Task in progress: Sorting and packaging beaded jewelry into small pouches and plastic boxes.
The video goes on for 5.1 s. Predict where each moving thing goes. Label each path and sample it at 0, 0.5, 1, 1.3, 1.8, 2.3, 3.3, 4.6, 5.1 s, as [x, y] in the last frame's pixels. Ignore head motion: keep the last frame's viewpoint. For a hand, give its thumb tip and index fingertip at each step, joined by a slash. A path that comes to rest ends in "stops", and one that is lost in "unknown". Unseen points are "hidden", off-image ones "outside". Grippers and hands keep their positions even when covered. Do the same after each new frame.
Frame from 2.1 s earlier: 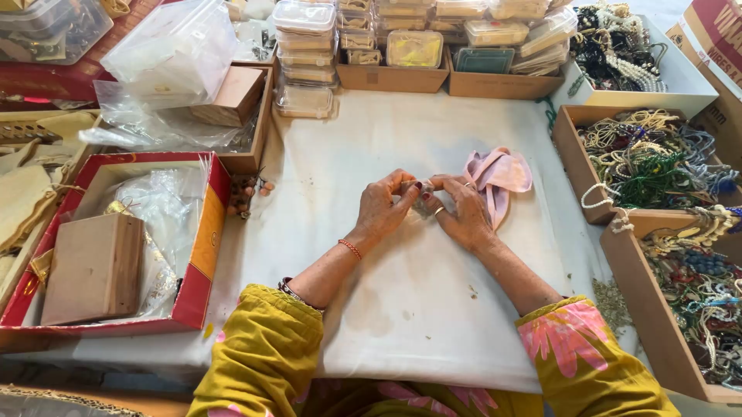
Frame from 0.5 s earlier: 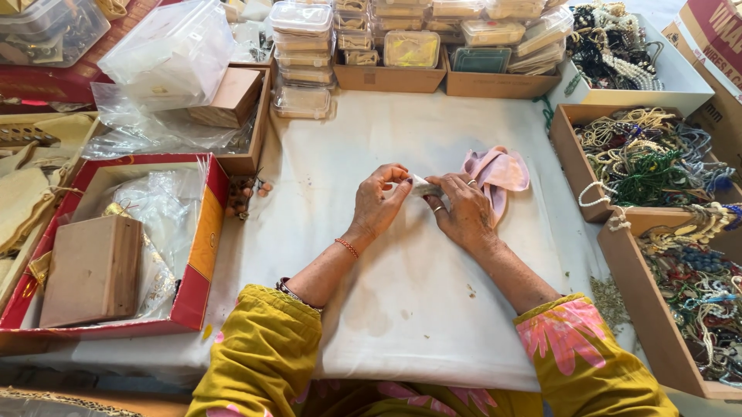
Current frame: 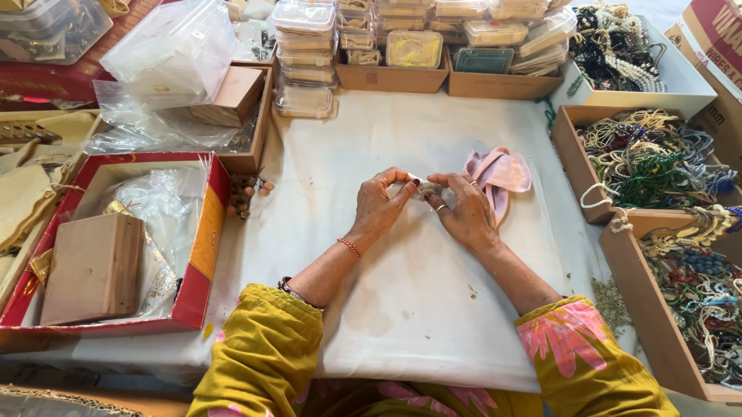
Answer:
pink cloth: [500, 178] [500, 178] [500, 178] [500, 178] [500, 178] [500, 178] [500, 171] [458, 177] [419, 206]
left hand: [415, 182]/[411, 182] [414, 182]/[412, 180] [406, 176]/[403, 177] [403, 177]/[397, 172] [412, 181]/[412, 178] [405, 182]/[406, 173] [423, 212]/[425, 185] [412, 203]/[409, 190] [412, 212]/[410, 195]
right hand: [429, 197]/[432, 179] [433, 194]/[436, 179] [434, 197]/[435, 173] [435, 196]/[437, 174] [432, 196]/[434, 173] [436, 201]/[437, 183] [473, 189]/[464, 179] [464, 189]/[463, 175] [426, 215]/[417, 194]

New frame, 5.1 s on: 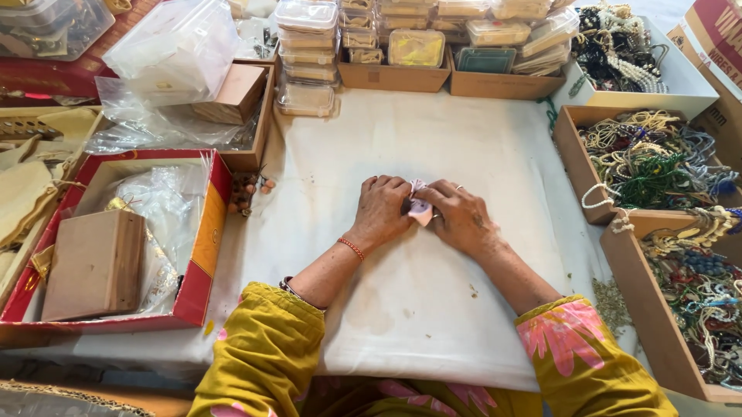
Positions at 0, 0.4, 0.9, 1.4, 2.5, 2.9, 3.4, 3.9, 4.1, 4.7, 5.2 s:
pink cloth: [421, 205] [448, 183] [462, 177] [477, 176] [489, 177] stops
left hand: [413, 211]/[411, 194] [417, 210]/[412, 200] [417, 209]/[409, 182] [416, 208]/[417, 199] [418, 222]/[431, 208] [416, 197]/[421, 190] [411, 188]/[417, 177] [411, 194]/[410, 171] [410, 191]/[410, 176] [414, 187]/[405, 178] [414, 189]/[410, 182]
right hand: [427, 214]/[418, 193] [453, 191]/[454, 174] [464, 184]/[475, 165] [458, 183]/[457, 167] [460, 183]/[457, 174] [450, 179]/[455, 167] [435, 201]/[436, 185] stops

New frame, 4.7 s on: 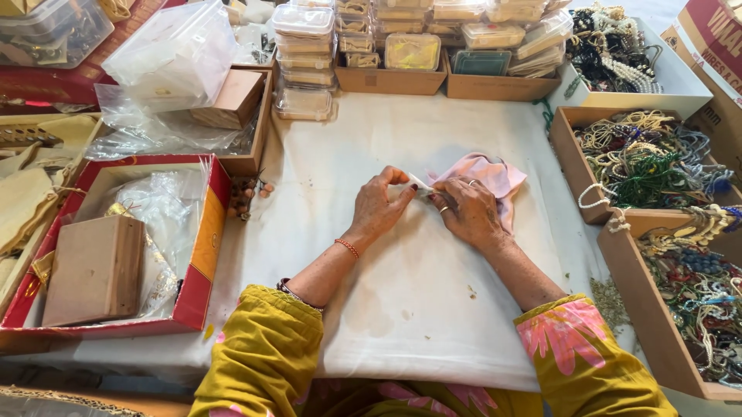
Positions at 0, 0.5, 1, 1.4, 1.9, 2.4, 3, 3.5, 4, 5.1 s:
small clear plastic packet of jewelry: [422, 189] [421, 192] [412, 198] [408, 198] [404, 197] [401, 196] [394, 197] stops
pink cloth: [489, 178] [489, 178] [489, 178] [467, 173] [455, 179] [456, 190] stops
cream drawstring pouch: [21, 200] [21, 200] [21, 200] [21, 200] [21, 200] [21, 200] [21, 200] [21, 200] [21, 200] outside
left hand: [414, 189]/[404, 181] [414, 191]/[409, 184] [397, 183]/[392, 180] [393, 191]/[387, 173] [407, 204]/[402, 192] [411, 206]/[402, 182] [291, 117]/[269, 88] [138, 113]/[64, 104] [173, 17]/[181, 36] outside
right hand: [436, 198]/[438, 187] [436, 202]/[435, 189] [435, 197]/[439, 188] [458, 188]/[461, 163] [467, 180]/[463, 165] [437, 198]/[440, 185] [438, 200]/[443, 186] stops

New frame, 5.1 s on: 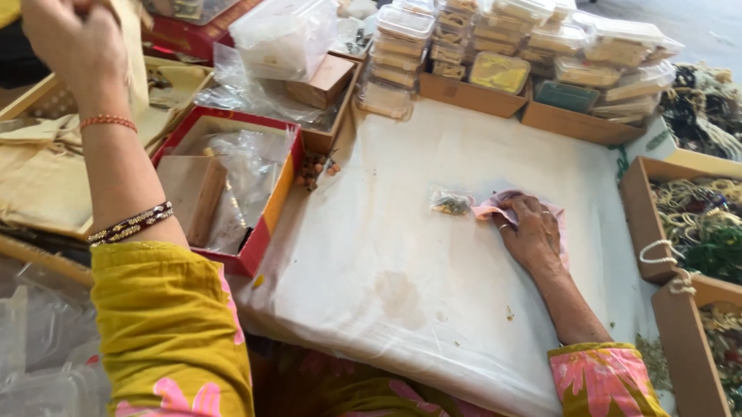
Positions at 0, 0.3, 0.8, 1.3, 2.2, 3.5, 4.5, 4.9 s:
small clear plastic packet of jewelry: [451, 203] [451, 203] [451, 203] [451, 203] [472, 210] [489, 199] [474, 212] [473, 218]
pink cloth: [516, 210] [516, 210] [543, 200] [570, 216] stops
cream drawstring pouch: [130, 52] [349, 78] [406, 122] [403, 152] [403, 163] [404, 156] [423, 178] [425, 178]
left hand: [113, 27]/[108, 23] [360, 53]/[372, 30] [443, 137]/[447, 132] [435, 193]/[440, 166] [462, 212]/[466, 206] [430, 187]/[428, 179] [453, 193]/[463, 190] [461, 199]/[470, 196]
right hand: [497, 218]/[503, 203] [503, 218]/[508, 203] [552, 203]/[547, 191] [470, 224]/[473, 192] [472, 223]/[477, 193] [500, 212]/[504, 194] [481, 221]/[478, 202] [476, 220]/[474, 205]

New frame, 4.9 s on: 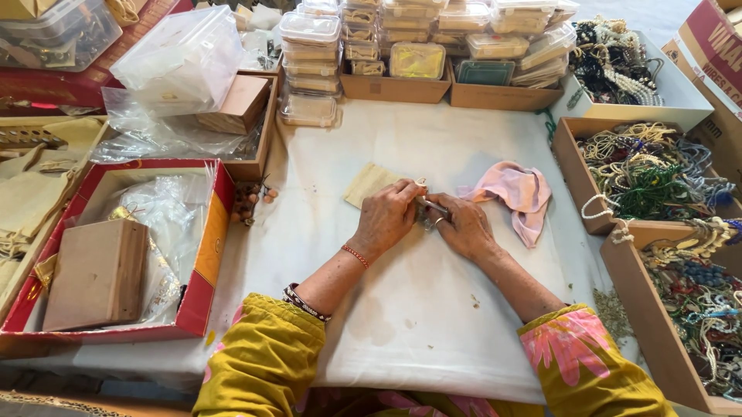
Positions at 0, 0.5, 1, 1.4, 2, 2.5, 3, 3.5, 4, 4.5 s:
cream drawstring pouch: [372, 186] [381, 191] [376, 193] [377, 194] [382, 192] [384, 186] [384, 185] [396, 189] [406, 179] [411, 187]
left hand: [413, 197]/[421, 192] [424, 208]/[433, 199] [412, 205]/[416, 186] [416, 204]/[425, 191] [419, 201]/[412, 199] [425, 203]/[417, 200] [421, 204]/[415, 197] [430, 226]/[418, 198] [410, 182]/[405, 174] [398, 167]/[405, 157]
right hand: [433, 213]/[428, 199] [440, 217]/[430, 202] [436, 211]/[425, 188] [434, 213]/[423, 193] [434, 205]/[432, 193] [437, 210]/[430, 193] [433, 214]/[424, 194] [438, 205]/[434, 189] [457, 185]/[457, 173] [454, 185]/[462, 167]

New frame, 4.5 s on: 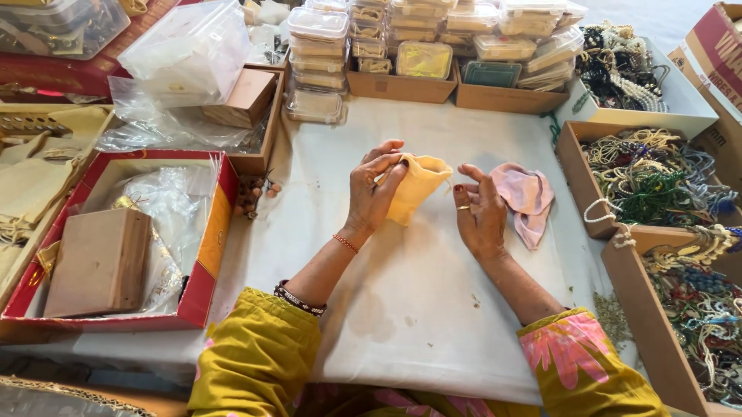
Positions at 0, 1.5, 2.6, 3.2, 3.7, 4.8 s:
cream drawstring pouch: [415, 186] [410, 202] [403, 190] [427, 192] [426, 210] [421, 185]
left hand: [403, 166]/[409, 157] [395, 167]/[406, 166] [388, 150]/[400, 155] [425, 199]/[429, 195] [415, 200]/[421, 193] [398, 183]/[411, 182]
right hand: [458, 187]/[466, 168] [450, 185]/[447, 175] [456, 185]/[450, 171] [442, 194]/[437, 186] [440, 206]/[438, 198] [435, 200]/[434, 187]

